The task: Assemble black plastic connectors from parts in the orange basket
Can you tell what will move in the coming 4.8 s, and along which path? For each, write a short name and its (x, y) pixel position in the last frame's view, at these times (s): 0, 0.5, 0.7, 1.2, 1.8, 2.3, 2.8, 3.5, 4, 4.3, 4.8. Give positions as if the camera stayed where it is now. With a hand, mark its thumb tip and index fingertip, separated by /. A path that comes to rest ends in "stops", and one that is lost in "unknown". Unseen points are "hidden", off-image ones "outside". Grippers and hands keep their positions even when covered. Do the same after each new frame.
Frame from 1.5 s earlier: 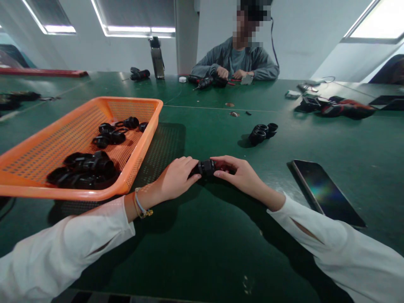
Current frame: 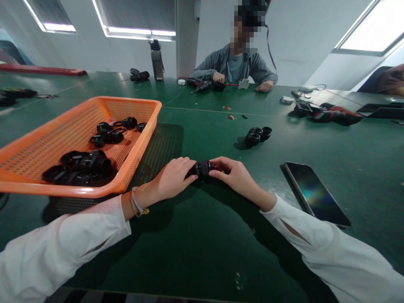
right hand: (208, 173)/(205, 166) (207, 172)/(206, 168) (207, 171)/(207, 169) (207, 171)/(209, 171) (208, 168)/(210, 170) (215, 177)/(204, 164) (212, 175)/(203, 165) (210, 175)/(203, 163) stops

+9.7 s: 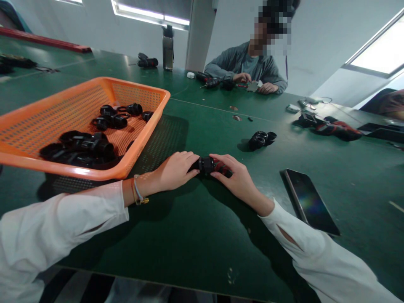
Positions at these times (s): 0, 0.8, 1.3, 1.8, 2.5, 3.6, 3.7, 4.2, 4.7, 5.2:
left hand: (197, 170)/(197, 164) (198, 170)/(197, 164) (198, 170)/(197, 164) (198, 171)/(198, 164) (198, 173)/(198, 165) (203, 176)/(202, 165) (204, 176)/(202, 166) (205, 179)/(204, 167) (203, 177)/(203, 165) (202, 177)/(202, 164)
right hand: (212, 172)/(207, 157) (212, 172)/(206, 157) (212, 172)/(207, 158) (211, 172)/(208, 160) (211, 171)/(210, 163) (208, 177)/(204, 163) (208, 177)/(204, 162) (205, 180)/(203, 166) (207, 173)/(203, 164) (208, 171)/(204, 164)

